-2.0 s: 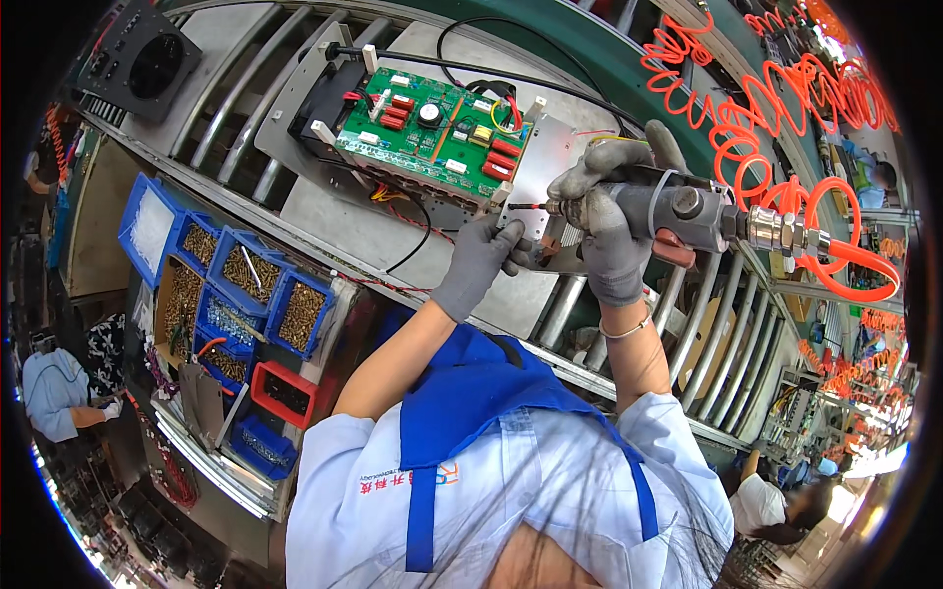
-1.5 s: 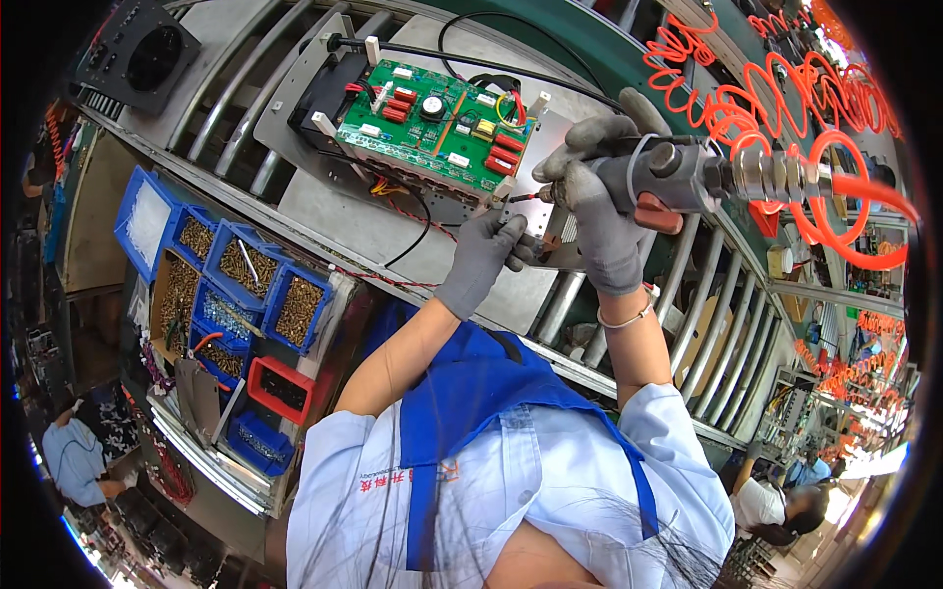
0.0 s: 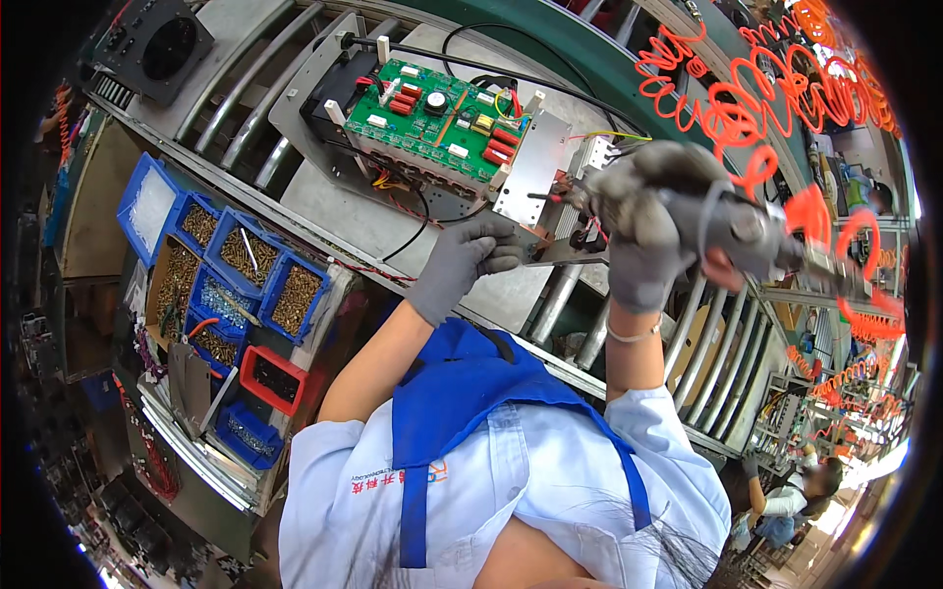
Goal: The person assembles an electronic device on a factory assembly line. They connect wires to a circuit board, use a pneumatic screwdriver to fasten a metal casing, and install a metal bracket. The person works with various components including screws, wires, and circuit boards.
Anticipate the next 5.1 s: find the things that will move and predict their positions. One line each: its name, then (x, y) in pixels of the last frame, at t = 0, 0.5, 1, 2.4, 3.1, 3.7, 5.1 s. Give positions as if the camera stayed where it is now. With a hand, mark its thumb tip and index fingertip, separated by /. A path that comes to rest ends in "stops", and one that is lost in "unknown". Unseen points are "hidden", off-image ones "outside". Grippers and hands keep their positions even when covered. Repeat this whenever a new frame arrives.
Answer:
pneumatic screwdriver: (707, 228) (717, 325) (702, 309) (643, 145) (677, 173) (719, 295) (607, 42)
left hand: (496, 232)/(509, 228) (513, 235)/(529, 240) (498, 225)/(515, 238) (493, 239)/(508, 240) (486, 231)/(502, 232) (496, 209)/(520, 231) (473, 217)/(485, 199)
right hand: (633, 191)/(677, 145) (683, 331)/(736, 257) (661, 311)/(711, 241) (580, 143)/(583, 131) (613, 156)/(642, 123) (665, 279)/(708, 212) (561, 40)/(583, 24)

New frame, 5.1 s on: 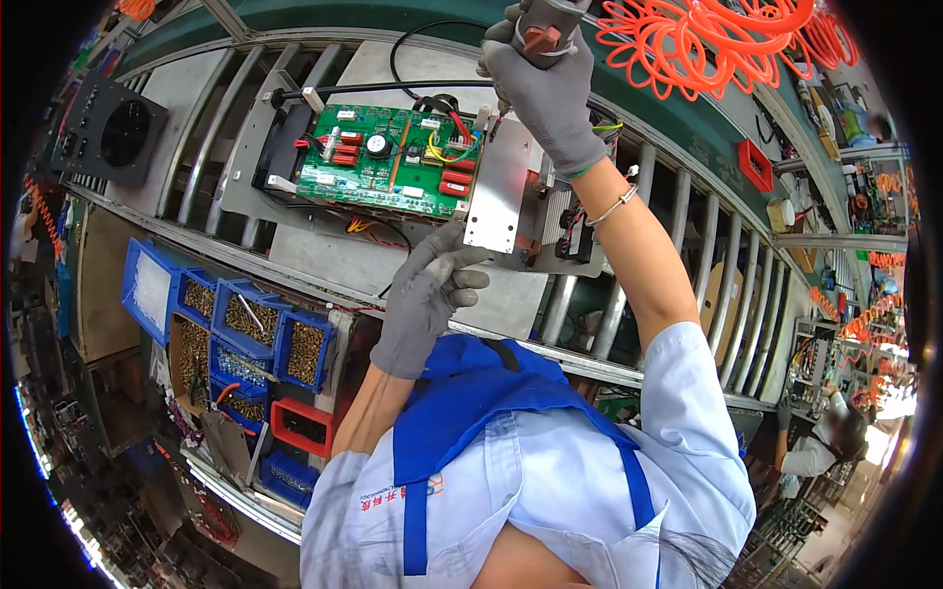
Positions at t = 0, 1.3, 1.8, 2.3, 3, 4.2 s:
pneumatic screwdriver: (542, 32) (539, 18) (756, 398) (728, 378) (634, 100) (601, 44)
left hand: (444, 258)/(456, 231) (473, 281)/(482, 265) (474, 263)/(496, 267) (477, 255)/(495, 263) (470, 285)/(488, 268) (439, 287)/(458, 277)
right hand: (489, 46)/(510, 18) (490, 49)/(507, 19) (697, 385)/(748, 301) (680, 389)/(713, 283) (575, 90)/(593, 59) (547, 55)/(550, 40)

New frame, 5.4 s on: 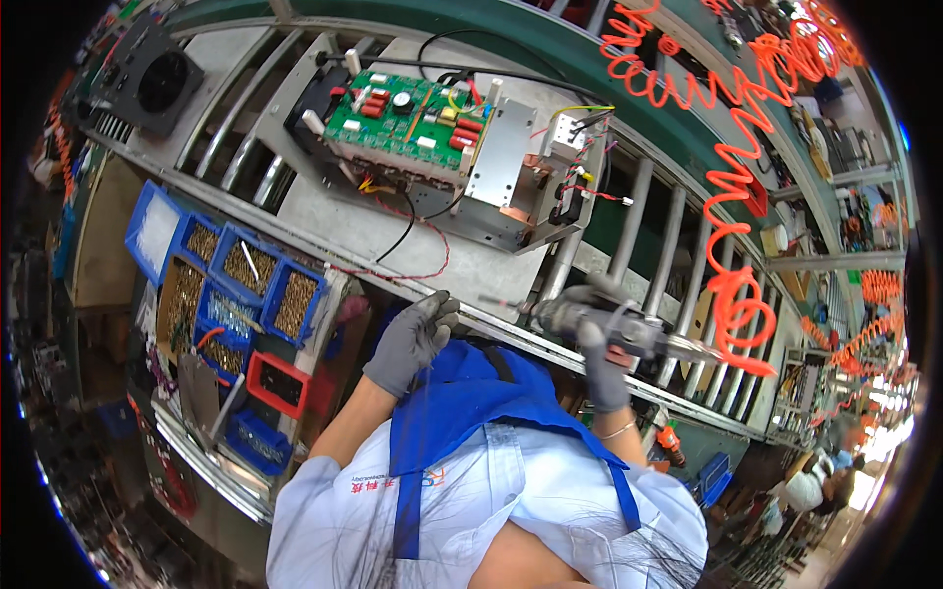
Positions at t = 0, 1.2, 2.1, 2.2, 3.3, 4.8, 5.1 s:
pneumatic screwdriver: (604, 327) (437, 268) stops
left hand: (426, 304)/(441, 297) (195, 330)/(207, 321) (247, 426)/(236, 419) (250, 427)/(239, 419) (223, 331)/(250, 309) (262, 391)/(296, 360) (286, 426)/(317, 397)
right hand: (582, 326)/(598, 276) (435, 287)/(422, 290) (372, 299)/(364, 307) (373, 304)/(363, 313) (527, 309)/(481, 290) (461, 221)/(453, 222) (480, 213)/(474, 210)

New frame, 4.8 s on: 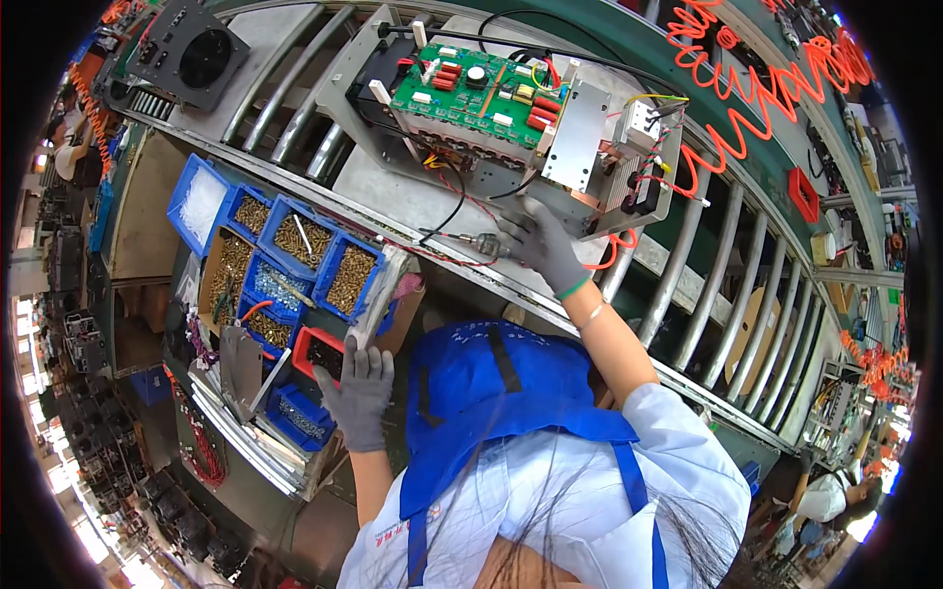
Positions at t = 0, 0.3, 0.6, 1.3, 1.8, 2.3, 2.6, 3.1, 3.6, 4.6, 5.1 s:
long silver metal rail: hidden hidden hidden hidden hidden hidden (240, 452) (244, 443) (227, 457) (314, 198) (455, 156)
long silver metal rail: hidden hidden hidden hidden hidden hidden hidden (246, 434) (237, 436) (304, 277) (306, 293)
left hand: (312, 367)/(350, 337) (334, 404)/(369, 376) (331, 398)/(362, 377) (285, 466)/(283, 475) (283, 464)/(279, 469) (281, 457)/(276, 460) (260, 463)/(264, 460) (279, 454)/(273, 456) (248, 471)/(254, 464) (312, 291)/(327, 291) (363, 244)/(339, 215)
right hand: (531, 204)/(522, 205) (548, 197)/(542, 194) (595, 175)/(601, 172) (415, 301)/(422, 281) (383, 317)/(388, 296) (378, 330)/(383, 309) (384, 331)/(389, 310) (368, 338)/(371, 319) (374, 350)/(377, 330) (417, 308)/(419, 300) (580, 256)/(582, 255)

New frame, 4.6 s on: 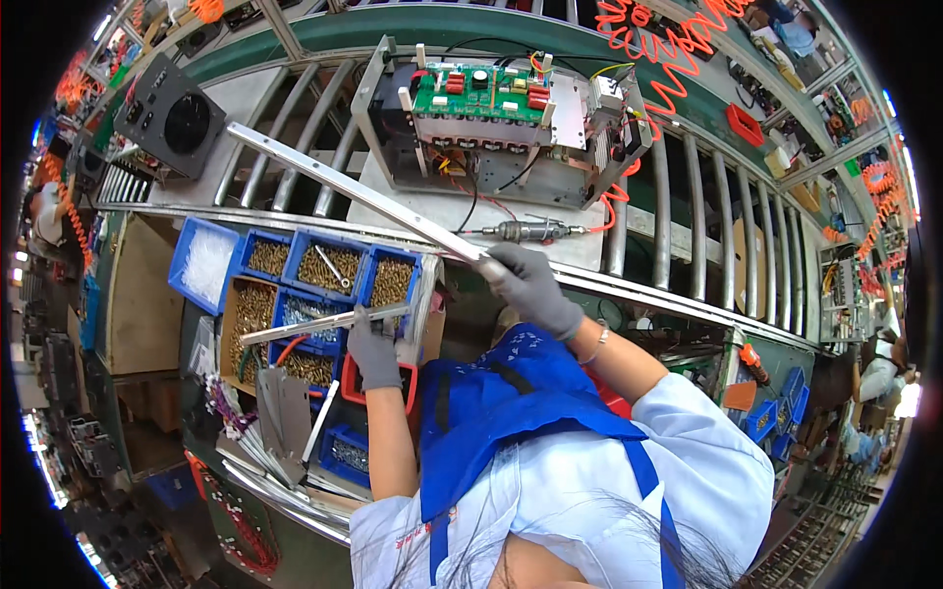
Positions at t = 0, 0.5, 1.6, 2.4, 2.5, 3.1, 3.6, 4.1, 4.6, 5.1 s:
long silver metal rail: (361, 193) (470, 150) (512, 140) (504, 121) (506, 117) (505, 107) (497, 103) stops
black cable: (474, 194) (474, 194) (474, 194) (474, 194) (474, 194) (474, 194) (474, 194) (474, 194) (470, 187) (439, 166)
left hand: (352, 313)/(364, 314) (420, 222)/(393, 198) (536, 139)/(525, 123) (528, 119)/(523, 103) (533, 119)/(528, 101) (548, 111)/(531, 77) (316, 254)/(289, 242) (407, 220)/(389, 210) (441, 160)/(438, 167) (433, 150)/(446, 152)
right hand: (483, 267)/(478, 268) (598, 189)/(597, 195) (631, 192)/(642, 182) (609, 162)/(619, 144) (613, 158)/(619, 142) (585, 150)/(594, 112) (541, 161)/(536, 124) (506, 139)/(496, 108) (537, 162)/(532, 134) (552, 173)/(548, 145)

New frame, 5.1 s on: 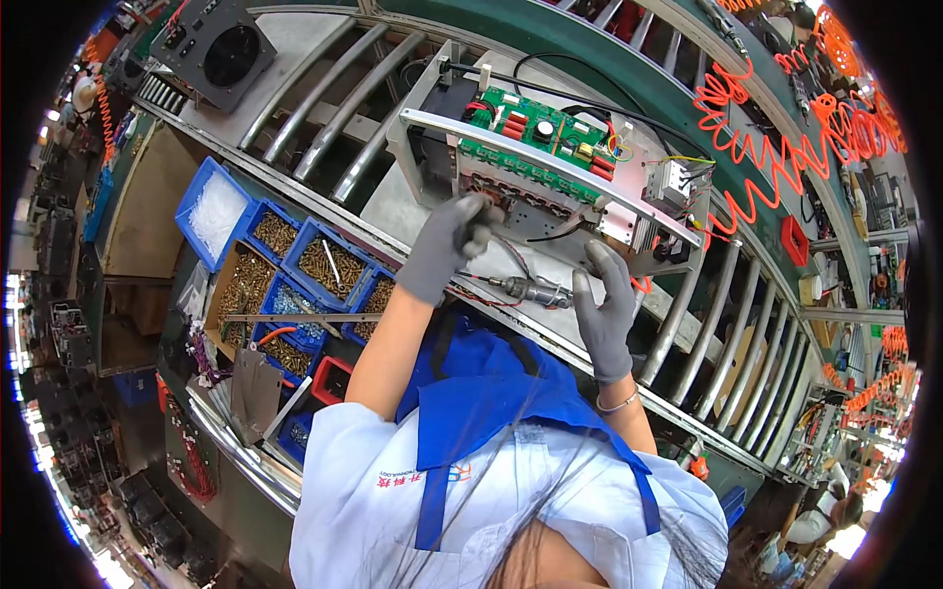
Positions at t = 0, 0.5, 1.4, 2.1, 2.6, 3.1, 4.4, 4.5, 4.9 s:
black cable: (469, 221) (394, 190) (394, 190) (394, 190) (394, 190) (394, 190) hidden hidden hidden
thin red and black twisted wire: (520, 299) (520, 299) (520, 299) (520, 299) (520, 299) (520, 299) (514, 282) (513, 273) (511, 261)
left hand: (469, 199)/(483, 201) (475, 281)/(490, 273) (309, 344)/(297, 333) (320, 278)/(309, 254) (325, 267)/(324, 255) (305, 255)/(309, 251) (441, 218)/(455, 185) (422, 204)/(431, 175) (459, 121)/(460, 97)
right hand: (582, 276)/(591, 245) (572, 250)/(576, 213) (560, 273)/(558, 246) (544, 286)/(540, 262) (562, 283)/(561, 261) (529, 264)/(529, 240) (455, 217)/(447, 216) (468, 194)/(456, 189) (476, 156)/(480, 133)

